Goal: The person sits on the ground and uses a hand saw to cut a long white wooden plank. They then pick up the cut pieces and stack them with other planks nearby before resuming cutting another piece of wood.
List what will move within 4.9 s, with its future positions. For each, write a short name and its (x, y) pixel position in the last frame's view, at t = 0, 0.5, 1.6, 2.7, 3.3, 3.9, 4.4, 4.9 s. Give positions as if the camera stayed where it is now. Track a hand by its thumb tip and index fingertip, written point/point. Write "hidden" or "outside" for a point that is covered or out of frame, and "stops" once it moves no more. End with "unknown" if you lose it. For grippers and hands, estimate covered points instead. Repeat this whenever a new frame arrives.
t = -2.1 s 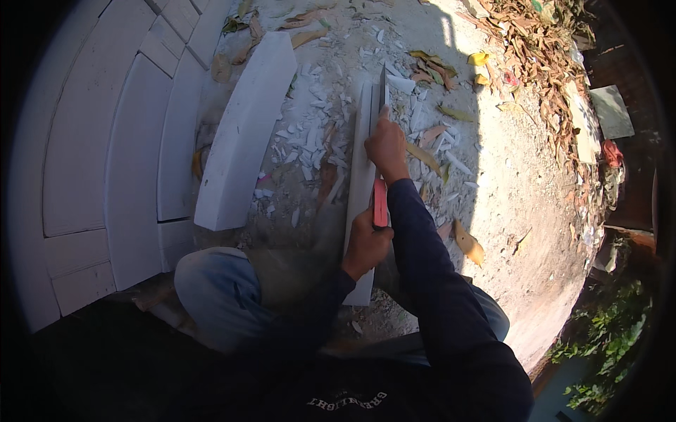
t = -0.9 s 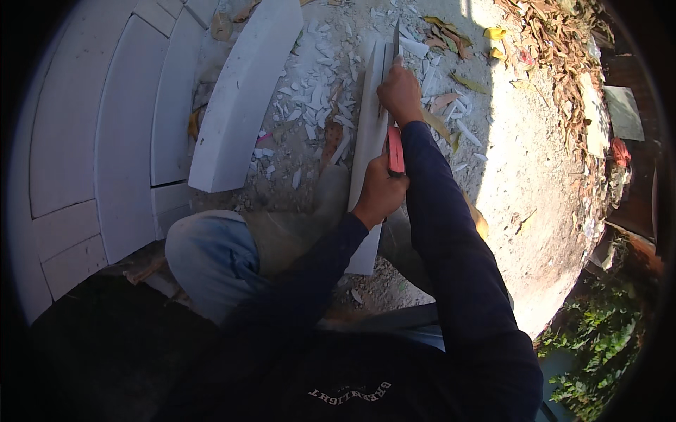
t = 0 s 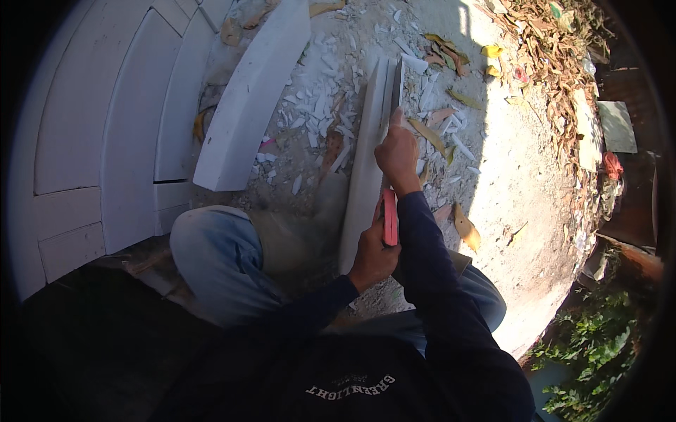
hand saw with red handle: (388, 190) (402, 177) (401, 176) (408, 165) (392, 236) (400, 177) (396, 186) (395, 253)
left hand: (398, 234)/(400, 221) (422, 251)/(426, 230) (421, 254)/(421, 234) (427, 239)/(431, 217) (401, 329)/(405, 308) (415, 258)/(416, 243) (418, 265)/(417, 246) (407, 348)/(412, 320)
right hand: (388, 139)/(406, 109) (398, 96)/(405, 81) (405, 92)/(409, 81) (402, 87)/(406, 74) (398, 157)/(409, 122) (406, 95)/(413, 78) (398, 107)/(404, 94) (402, 165)/(412, 133)

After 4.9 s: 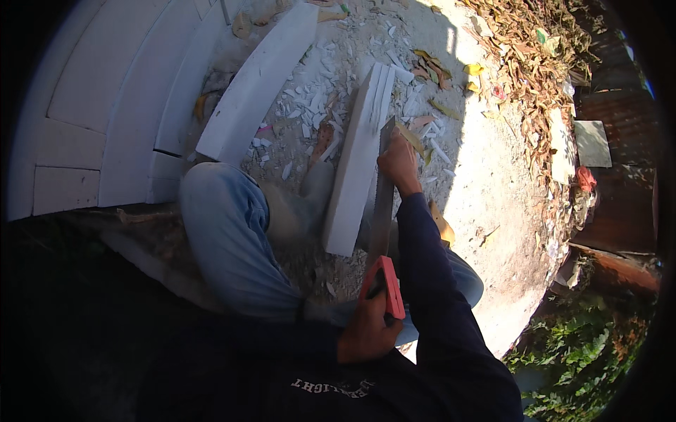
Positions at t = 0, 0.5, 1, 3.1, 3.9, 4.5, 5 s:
hand saw with red handle: (381, 224) (385, 155) (386, 150) (337, 123) (376, 123) (376, 125) (382, 125)
long white plank with saw grooves: (359, 156) (359, 156) (359, 156) (374, 106) (366, 104) stops
left hand: (397, 311)/(399, 282) (402, 218)/(401, 204) (406, 208)/(406, 193) (335, 181)/(328, 178) (386, 182)/(386, 171) (388, 183)/(390, 166) (399, 180)/(397, 169)
right hand: (388, 152)/(397, 127) (392, 91)/(397, 81) (391, 89)/(396, 80) (344, 159)/(382, 137) (384, 79)/(393, 69) (387, 82)/(392, 69) (384, 72)/(389, 62)

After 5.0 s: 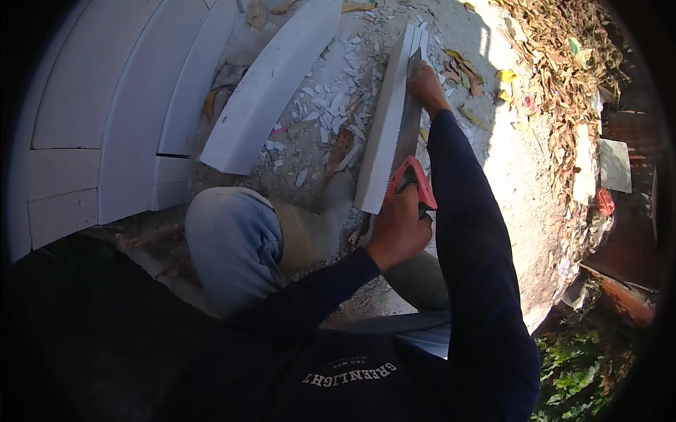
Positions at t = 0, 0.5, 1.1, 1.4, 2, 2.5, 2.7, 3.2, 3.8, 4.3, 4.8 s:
hand saw with red handle: (407, 142) (408, 139) (392, 143) (397, 149) (399, 160) (390, 168) (393, 162) (393, 162) (382, 206) (395, 157) (403, 154)
long white plank with saw grooves: (388, 118) (388, 118) (400, 112) (402, 108) (385, 119) stops
left hand: (420, 213)/(420, 200) (415, 207)/(415, 197) (393, 175)/(383, 167) (399, 193)/(387, 180) (405, 211)/(395, 186) (396, 224)/(385, 194) (402, 215)/(390, 185) (400, 216)/(391, 185) (385, 273)/(377, 250) (403, 221)/(394, 210) (418, 215)/(407, 190)
right hand: (411, 77)/(417, 66) (429, 107)/(440, 110) (353, 187)/(388, 158) (365, 184)/(392, 161) (398, 98)/(421, 75) (397, 116)/(420, 85) (398, 111)/(420, 80) (400, 113)/(418, 83) (391, 161)/(413, 124) (403, 103)/(422, 74) (404, 96)/(419, 72)

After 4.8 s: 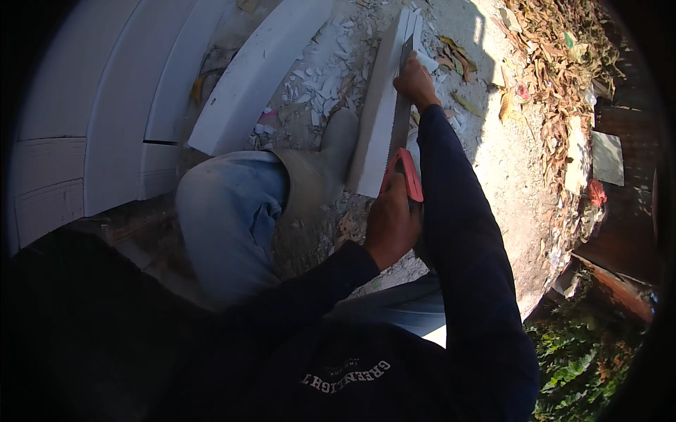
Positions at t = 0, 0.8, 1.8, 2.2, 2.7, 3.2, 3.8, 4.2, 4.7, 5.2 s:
hand saw with red handle: (399, 135) (395, 157) (378, 189) (374, 211) (397, 133) (399, 123) (387, 183) (377, 222) (401, 126) (404, 106)
left hand: (416, 196)/(404, 170) (409, 229)/(399, 218) (388, 261)/(379, 232) (377, 294)/(366, 273) (415, 195)/(398, 159) (421, 177)/(405, 143) (398, 264)/(390, 234) (377, 308)/(376, 280) (417, 193)/(412, 175) (423, 159)/(415, 146)
right hand: (400, 78)/(416, 55) (404, 97)/(426, 67) (382, 123)/(401, 89) (388, 147)/(413, 109) (400, 77)/(417, 51) (401, 69)/(413, 50) (389, 121)/(407, 88) (389, 159)/(412, 122) (404, 71)/(418, 48) (402, 56)/(410, 46)

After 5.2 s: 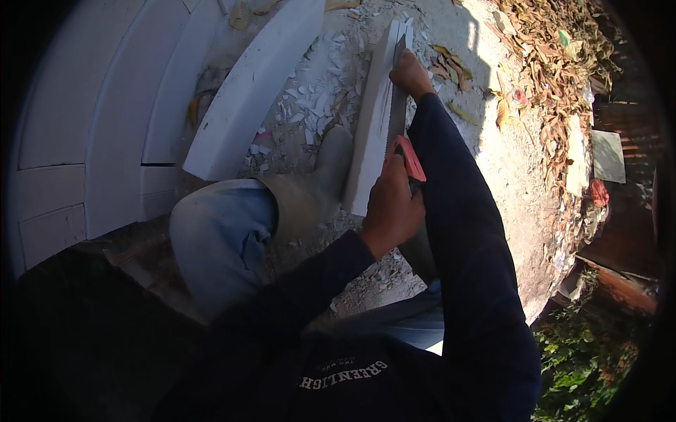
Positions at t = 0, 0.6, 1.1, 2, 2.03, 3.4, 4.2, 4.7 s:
hand saw with red handle: (397, 124) (375, 228) (391, 183) (395, 146) (393, 152) (394, 145) (381, 207) (380, 239)
left hand: (415, 182)/(406, 168) (381, 308)/(378, 281) (399, 265)/(395, 237) (414, 217)/(403, 199) (411, 226)/(401, 208) (412, 218)/(403, 205) (398, 300)/(394, 267) (383, 343)/(386, 317)
right hand: (394, 72)/(403, 60) (374, 161)/(393, 124) (400, 118)/(417, 86) (394, 87)/(403, 76) (393, 93)/(402, 80) (396, 88)/(408, 66) (380, 133)/(394, 107) (394, 159)/(415, 126)

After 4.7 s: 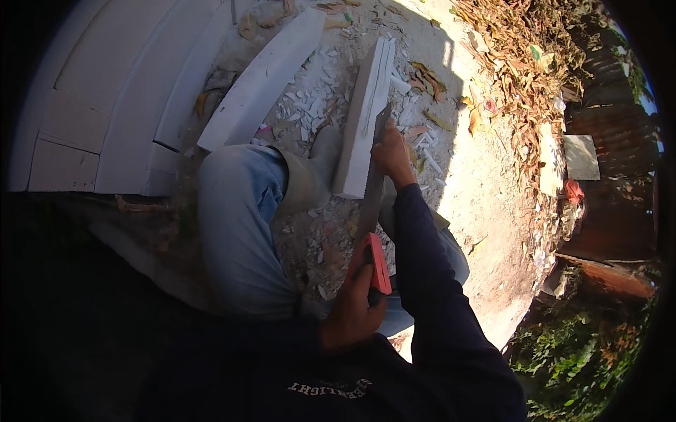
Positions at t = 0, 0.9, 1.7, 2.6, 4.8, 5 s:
hand saw with red handle: (370, 206) (381, 135) (376, 150) (381, 168) (378, 185) (379, 201)
left hand: (380, 296)/(381, 268) (402, 193)/(397, 178) (400, 206)/(392, 193) (399, 246)/(398, 220) (407, 258)/(400, 225) (405, 279)/(400, 249)
right hand: (378, 145)/(395, 120) (383, 88)/(388, 76) (372, 99)/(381, 87) (383, 108)/(393, 89) (375, 127)/(381, 109) (374, 139)/(379, 122)

